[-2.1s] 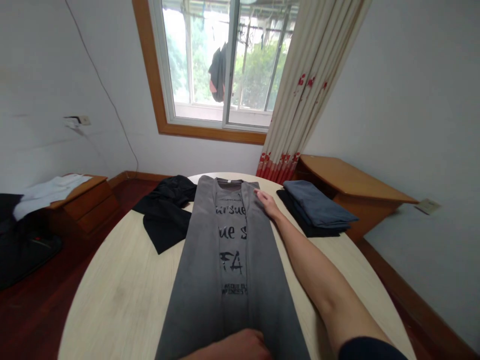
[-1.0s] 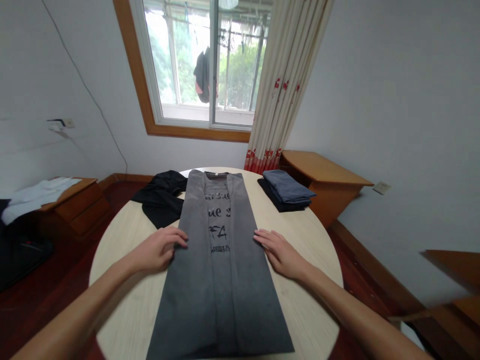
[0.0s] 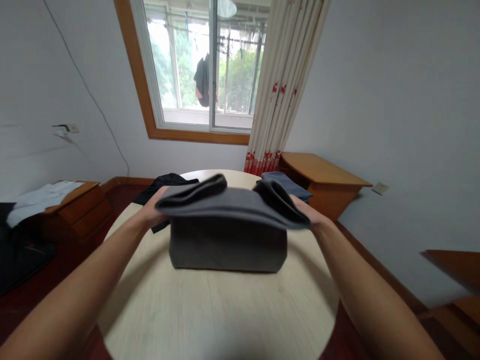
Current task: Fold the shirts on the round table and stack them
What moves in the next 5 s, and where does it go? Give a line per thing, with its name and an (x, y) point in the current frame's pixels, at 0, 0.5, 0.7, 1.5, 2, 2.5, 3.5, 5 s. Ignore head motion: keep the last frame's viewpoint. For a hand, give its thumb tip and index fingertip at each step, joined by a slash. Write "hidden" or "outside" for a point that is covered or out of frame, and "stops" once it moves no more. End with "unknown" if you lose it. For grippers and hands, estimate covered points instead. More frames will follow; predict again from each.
gray printed T-shirt: (229, 225) (224, 227) (228, 245) (229, 256) (226, 254) (226, 251) (227, 251) (228, 215)
left hand: (193, 200)/(193, 204) (194, 237)/(187, 225) (191, 265)/(189, 250) (202, 205)/(198, 206) (204, 204)/(200, 203) (203, 200)/(196, 196) (205, 212)/(204, 204) (195, 192)/(195, 199)

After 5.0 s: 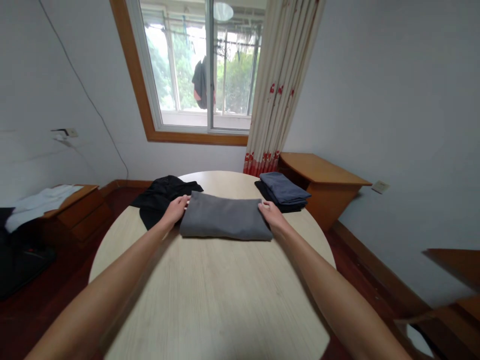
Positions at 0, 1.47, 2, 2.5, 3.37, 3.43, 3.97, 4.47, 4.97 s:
gray printed T-shirt: (226, 217) (222, 231) (226, 228) (229, 256) (236, 258) (236, 258) (277, 209) (283, 190) (287, 191)
left hand: (192, 195)/(191, 202) (203, 226)/(199, 215) (213, 256)/(215, 226) (190, 220)/(190, 215) (214, 244)/(232, 230) (214, 243)/(230, 231) (262, 239)/(263, 228) (292, 210)/(289, 209) (184, 210)/(178, 201)
right hand: (258, 204)/(260, 203) (236, 216)/(237, 208) (246, 214)/(239, 208) (251, 257)/(259, 258) (236, 219)/(232, 214) (238, 219)/(235, 213) (288, 175)/(292, 168) (278, 182)/(282, 182) (237, 224)/(239, 212)

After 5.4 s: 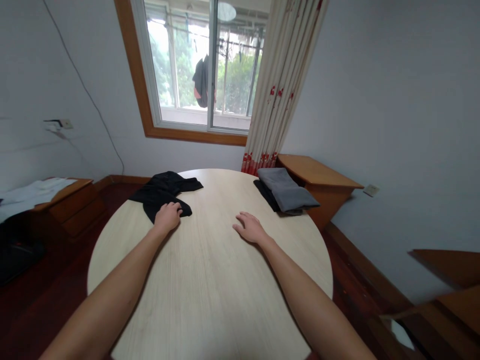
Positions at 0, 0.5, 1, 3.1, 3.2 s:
black polo shirt: (163, 193) (170, 208) (206, 239) (209, 211) (208, 212)
left hand: (180, 209)/(181, 210) (223, 244)/(223, 245) (206, 226)/(203, 226) (177, 195)/(176, 198) (194, 215)/(193, 217)
right hand: (234, 225)/(236, 217) (238, 219)/(235, 214) (230, 229)/(227, 218) (266, 205)/(264, 201) (260, 210)/(260, 207)

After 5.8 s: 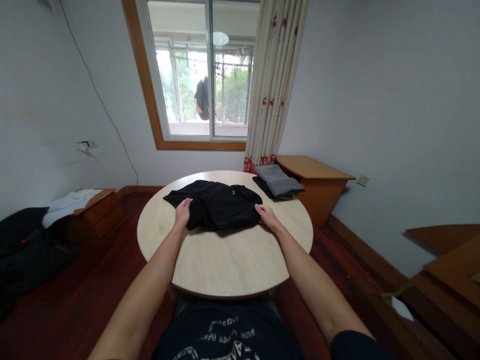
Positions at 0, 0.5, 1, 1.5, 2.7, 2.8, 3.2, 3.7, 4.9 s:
black polo shirt: (220, 205) (219, 207) (224, 227) (223, 239) (227, 258) (227, 260) (225, 267) (224, 247) (227, 252)
left hand: (190, 195)/(194, 202) (191, 197)/(194, 208) (195, 203)/(192, 211) (207, 219)/(205, 212) (195, 237)/(191, 227) (195, 231)/(190, 229) (196, 220)/(193, 221) (180, 186)/(183, 184) (206, 211)/(199, 206)
right hand: (254, 206)/(257, 213) (254, 212)/(255, 210) (289, 226)/(276, 220) (241, 212)/(242, 205) (274, 219)/(278, 218) (274, 217)/(277, 215) (253, 214)/(253, 212) (266, 187)/(263, 187) (252, 210)/(256, 206)

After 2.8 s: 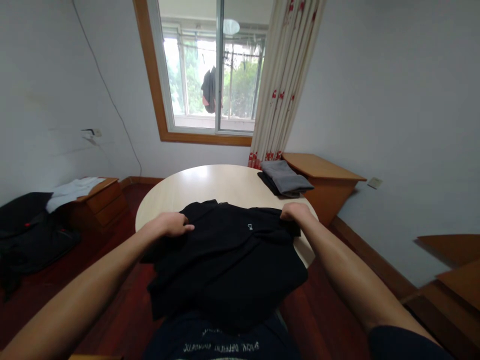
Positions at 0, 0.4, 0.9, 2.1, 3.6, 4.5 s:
black polo shirt: (227, 258) (224, 264) (224, 244) (226, 249) (220, 239) (220, 239)
left hand: (195, 226)/(189, 223) (196, 214)/(193, 215) (181, 178)/(184, 176) (207, 206)/(200, 200) (211, 193)/(202, 188) (212, 193)/(208, 189)
right hand: (279, 216)/(282, 214) (256, 212)/(256, 210) (272, 184)/(270, 184) (256, 207)/(260, 204) (240, 190)/(247, 187) (235, 185)/(237, 182)

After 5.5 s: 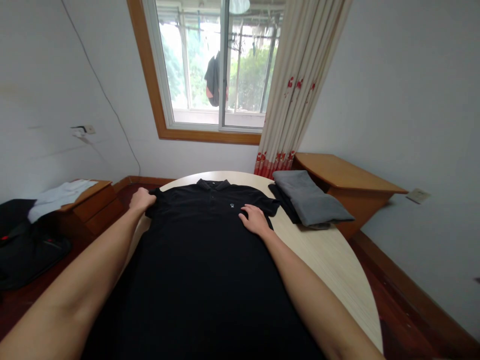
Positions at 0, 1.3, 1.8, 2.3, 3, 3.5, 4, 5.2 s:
black polo shirt: (210, 260) (217, 259) (217, 257) (215, 254) stops
left hand: (159, 195)/(151, 193) (194, 196)/(187, 191) unknown
right hand: (240, 214)/(241, 209) (249, 205)/(251, 203) (268, 206)/(269, 198) (243, 206)/(241, 193) (240, 200)/(245, 199) (237, 194)/(243, 190) (235, 208)/(243, 200) (262, 236)/(266, 225)

